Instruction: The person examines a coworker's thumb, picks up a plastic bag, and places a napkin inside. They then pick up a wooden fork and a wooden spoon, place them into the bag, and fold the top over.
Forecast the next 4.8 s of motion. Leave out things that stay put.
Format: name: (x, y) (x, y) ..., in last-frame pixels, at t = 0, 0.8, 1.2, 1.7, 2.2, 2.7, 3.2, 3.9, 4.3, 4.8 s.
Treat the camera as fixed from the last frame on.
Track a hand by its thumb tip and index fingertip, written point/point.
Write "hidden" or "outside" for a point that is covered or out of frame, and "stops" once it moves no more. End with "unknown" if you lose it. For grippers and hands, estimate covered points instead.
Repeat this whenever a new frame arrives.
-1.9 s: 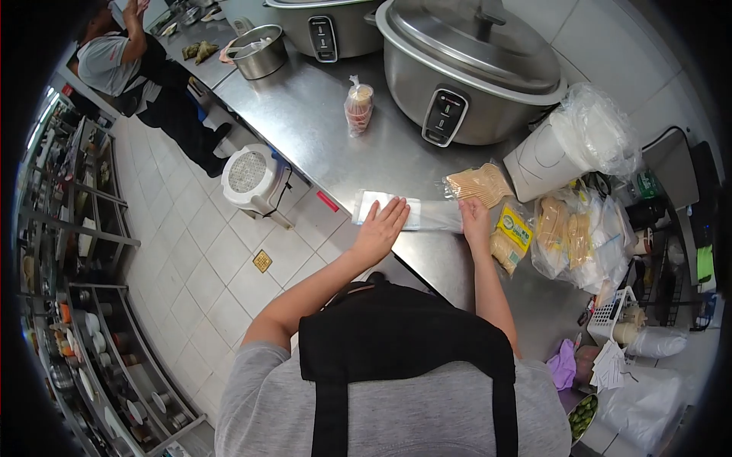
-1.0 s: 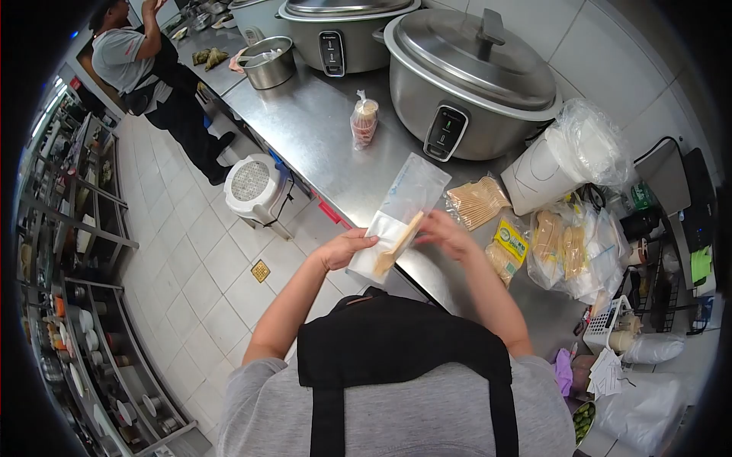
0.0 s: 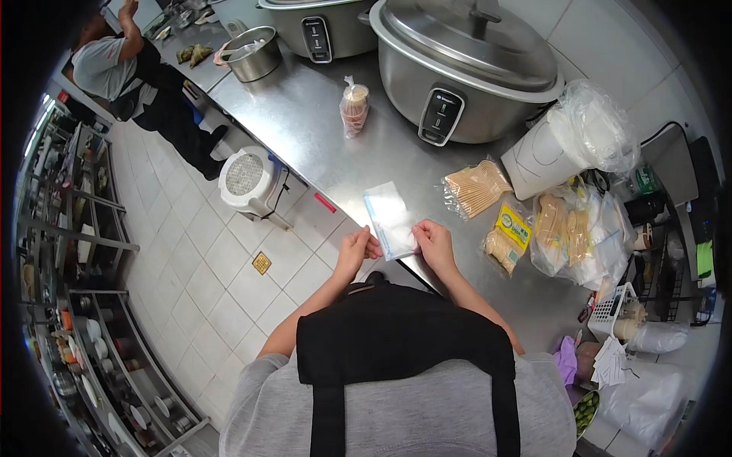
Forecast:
plastic bag packed with napkin and cutlery: (391, 221) (453, 212) (456, 225) (449, 228) (459, 228) (451, 234) (432, 227) (613, 240) stops
left hand: (367, 226)/(378, 246) (486, 226)/(494, 226) (488, 233)/(493, 234) (482, 235)/(489, 237) (485, 226)/(487, 228) (465, 226)/(474, 234) (447, 226)/(460, 231) (466, 248)/(465, 231) (457, 253)/(460, 241) (466, 269)/(472, 262)
right hand: (413, 228)/(413, 234) (684, 254)/(686, 253) (718, 246)/(713, 249) (717, 266)/(713, 263) (691, 273)/(690, 269) (496, 231)/(502, 204) (475, 229)/(500, 211) (604, 278)/(597, 272) (565, 328)/(571, 326) (567, 354)/(571, 357)

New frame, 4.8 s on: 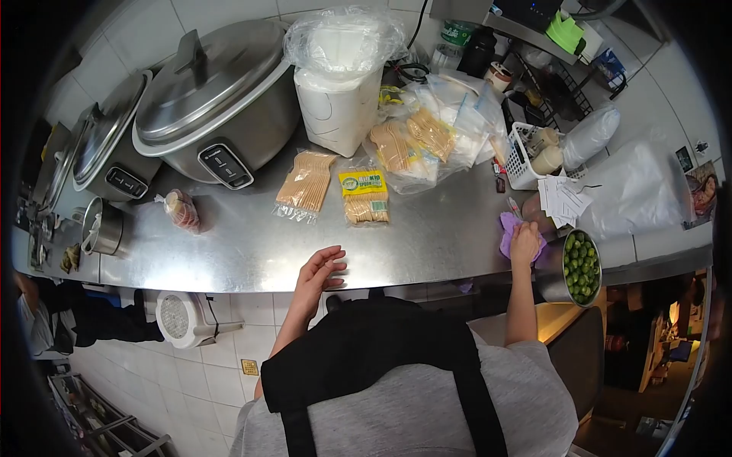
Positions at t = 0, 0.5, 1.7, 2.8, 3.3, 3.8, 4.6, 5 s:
clear plastic bag with blue print: hidden hidden (429, 175) (461, 185) (367, 206) (301, 257) (234, 272) (231, 247)
right hand: (516, 228)/(522, 226) (507, 215)/(515, 210) (426, 177)/(428, 175) (492, 178)/(489, 179) (410, 206)/(404, 206) (302, 225)/(299, 225) (237, 233)/(246, 224) (235, 223)/(229, 213)

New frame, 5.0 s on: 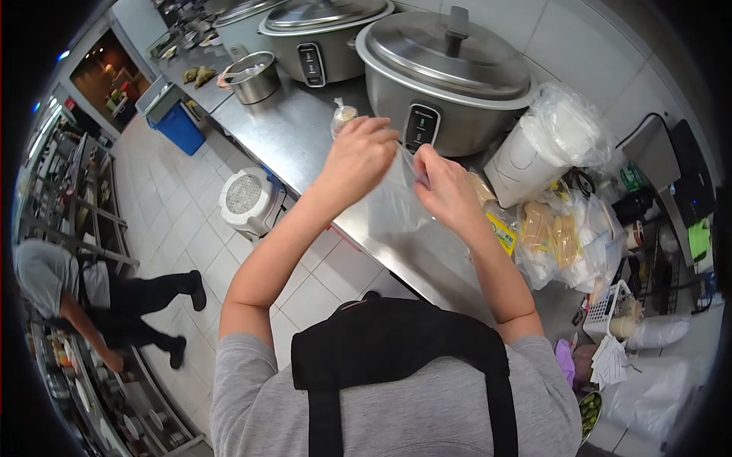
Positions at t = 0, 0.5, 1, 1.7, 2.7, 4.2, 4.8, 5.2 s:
white paper napkin: hidden hidden hidden hidden (602, 102) (264, 171) (273, 157) (303, 159)
left hand: (383, 156)/(389, 152) (367, 244)/(394, 221) (391, 261)/(400, 257) (383, 264)/(391, 261) (374, 264)/(382, 258) (259, 188)/(268, 167) (266, 172)/(278, 155) (286, 164)/(301, 151)
right hand: (422, 181)/(426, 171) (435, 219)/(439, 204) (576, 124)/(575, 116) (573, 123)/(571, 116) (615, 119)/(617, 119) (286, 177)/(276, 167) (287, 167)/(283, 160) (318, 178)/(311, 164)

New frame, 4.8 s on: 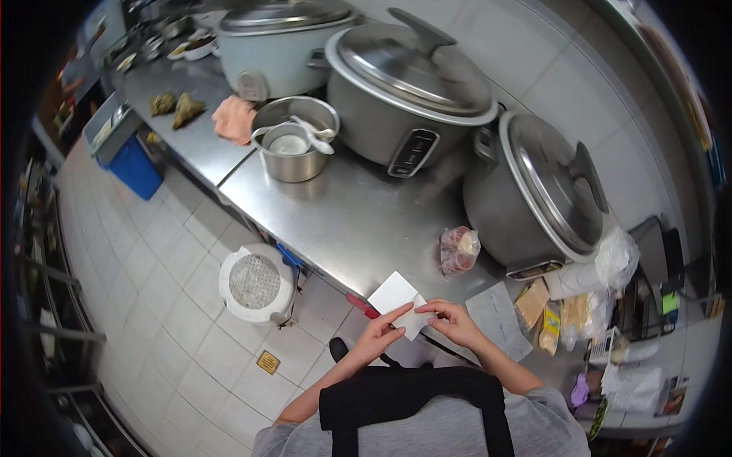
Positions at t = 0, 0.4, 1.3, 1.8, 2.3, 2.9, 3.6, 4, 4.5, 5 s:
clear plastic bag with blue print: (499, 321) (499, 321) (495, 330) (513, 341) (500, 345) (493, 338) (487, 334) (490, 337) stops
white paper napkin: (401, 305) (444, 310) (522, 368) (503, 349) (480, 337) (463, 333) (472, 317) (471, 321) (463, 335) (463, 335)
left hand: (405, 331)/(412, 304) (437, 323)/(443, 300) (511, 363)/(518, 351) (529, 377)/(541, 365) (519, 389)/(534, 374) (519, 385)/(537, 365) (481, 346)/(489, 332) (485, 347)/(491, 326) (494, 354)/(507, 328) (496, 355)/(509, 330)
right hand: (431, 322)/(419, 310) (467, 329)/(460, 317) (537, 380)/(536, 368) (524, 358)/(518, 347) (500, 351)/(495, 335) (480, 345)/(478, 337) (485, 349)/(480, 337) (516, 355)/(517, 346) (572, 325)/(572, 322) (574, 332)/(576, 331)

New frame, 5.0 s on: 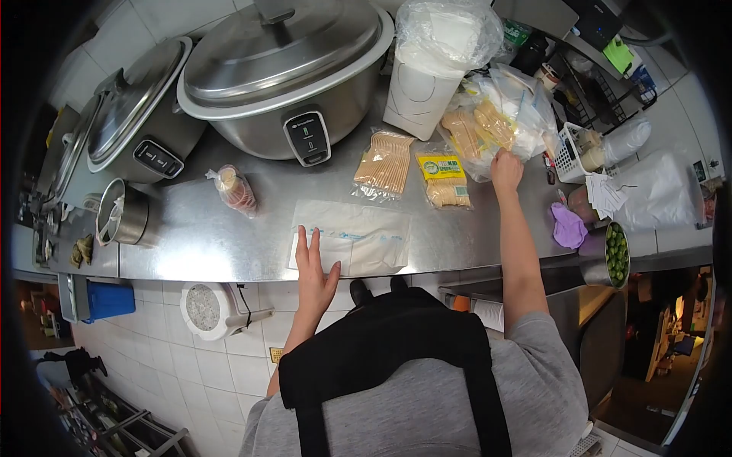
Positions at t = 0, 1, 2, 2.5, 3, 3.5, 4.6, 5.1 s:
wooden fork: hidden (407, 244) (398, 254) (382, 249) (383, 240) (389, 238) (417, 226) (403, 232)
wooden spoon: hidden hidden hidden (487, 123) (485, 124) (484, 128) (467, 180) (393, 227)
left hand: (336, 263)/(317, 229) (389, 228)/(390, 208) (377, 234)/(390, 214) (360, 232)/(370, 213) (362, 223)/(375, 205) (373, 218)/(386, 207) (394, 194)/(405, 186) (376, 201)/(380, 191)
right hand: (498, 158)/(501, 156) (517, 138)/(515, 135) (499, 131)/(499, 131) (498, 130)/(499, 130) (499, 130)/(498, 131) (504, 133)/(505, 135) (490, 199)/(494, 201) (421, 241)/(416, 228)

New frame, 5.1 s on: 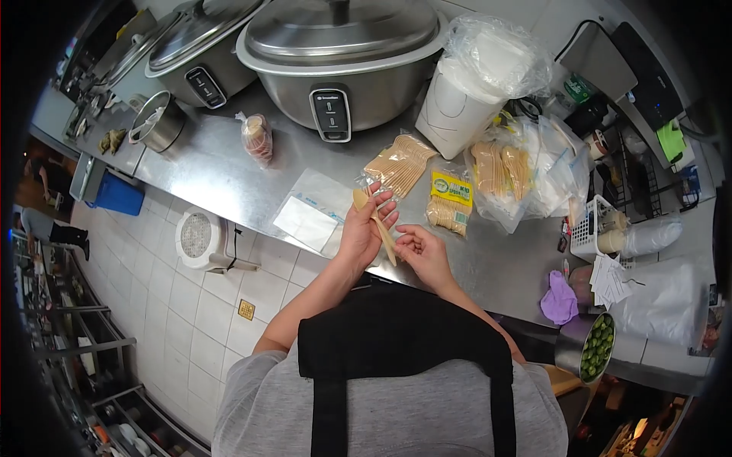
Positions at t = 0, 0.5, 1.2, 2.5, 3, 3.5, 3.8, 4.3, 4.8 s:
clear plastic bag with blue print: (320, 215) (320, 215) (320, 215) (351, 228) (368, 202) (379, 181) (384, 173) (401, 185) (421, 162)
white paper napkin: (305, 223) (305, 223) (305, 223) (328, 234) (345, 208) (357, 184) (356, 185) (382, 196) (392, 184)
wooden fork: (382, 231) (389, 219) (374, 226) (379, 226) (367, 219) (390, 196) (382, 196) (406, 212) (432, 198)
wooden spoon: (374, 222) (385, 216) (372, 223) (376, 224) (363, 217) (387, 194) (378, 195) (403, 211) (427, 197)
left hand: (366, 191)/(377, 184) (361, 186)/(370, 174) (352, 181)/(359, 173) (375, 207)/(374, 206) (362, 174)/(358, 175) (363, 160)/(360, 162) (353, 149)/(350, 152) (364, 171)/(360, 165) (354, 166)/(365, 161)
right hand: (396, 246)/(398, 232) (393, 244)/(393, 239) (391, 249)/(382, 231) (404, 234)/(400, 239) (403, 230)/(401, 227) outside (384, 439)/(302, 404) (434, 158)/(428, 146) (476, 112)/(475, 111)

